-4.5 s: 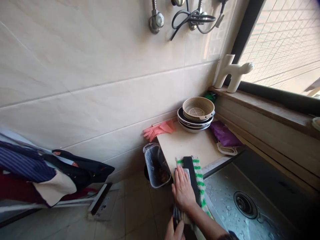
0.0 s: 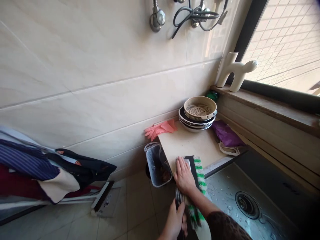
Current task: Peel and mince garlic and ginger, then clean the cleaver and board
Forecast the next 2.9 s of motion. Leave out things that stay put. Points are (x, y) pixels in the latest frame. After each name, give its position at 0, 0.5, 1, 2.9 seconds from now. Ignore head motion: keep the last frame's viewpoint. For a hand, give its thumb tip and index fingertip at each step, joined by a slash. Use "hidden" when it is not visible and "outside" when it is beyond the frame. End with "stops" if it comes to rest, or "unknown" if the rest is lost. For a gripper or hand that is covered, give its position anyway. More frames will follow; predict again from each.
steel cleaver with black handle: (182, 181) (182, 192) (182, 179) (218, 192)
right hand: (177, 174)/(177, 162) (177, 176)/(177, 163) (177, 175)/(177, 162) (220, 199)/(218, 199)

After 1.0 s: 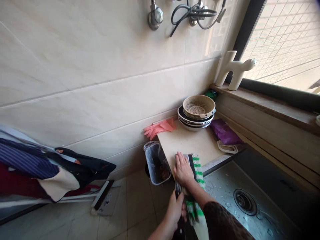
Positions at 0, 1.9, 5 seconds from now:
steel cleaver with black handle: (181, 177) (215, 189) (205, 190)
left hand: (185, 196)/(184, 198) (210, 221)/(212, 207) (211, 180)/(201, 162)
right hand: (176, 173)/(176, 161) (217, 195)/(215, 196) (201, 200)/(206, 204)

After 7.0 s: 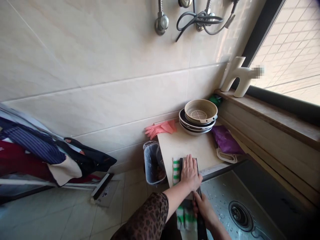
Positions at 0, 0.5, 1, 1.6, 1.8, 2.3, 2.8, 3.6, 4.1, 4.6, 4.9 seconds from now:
steel cleaver with black handle: (194, 183) (195, 192) (197, 193) outside outside outside outside outside outside outside outside
left hand: (202, 184)/(195, 165) (201, 186)/(195, 167) (204, 188)/(199, 170) outside outside outside outside outside outside outside outside

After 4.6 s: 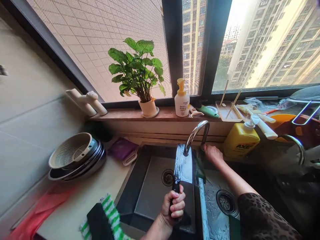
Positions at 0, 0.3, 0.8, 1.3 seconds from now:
steel cleaver with black handle: (182, 169) (171, 175) (128, 203) (105, 231)
left hand: (177, 195)/(180, 191) (169, 202)/(172, 199) outside/(135, 228) (114, 212)/(102, 203)
right hand: (205, 146)/(206, 150) (207, 148)/(208, 150) (122, 228)/(128, 231) outside

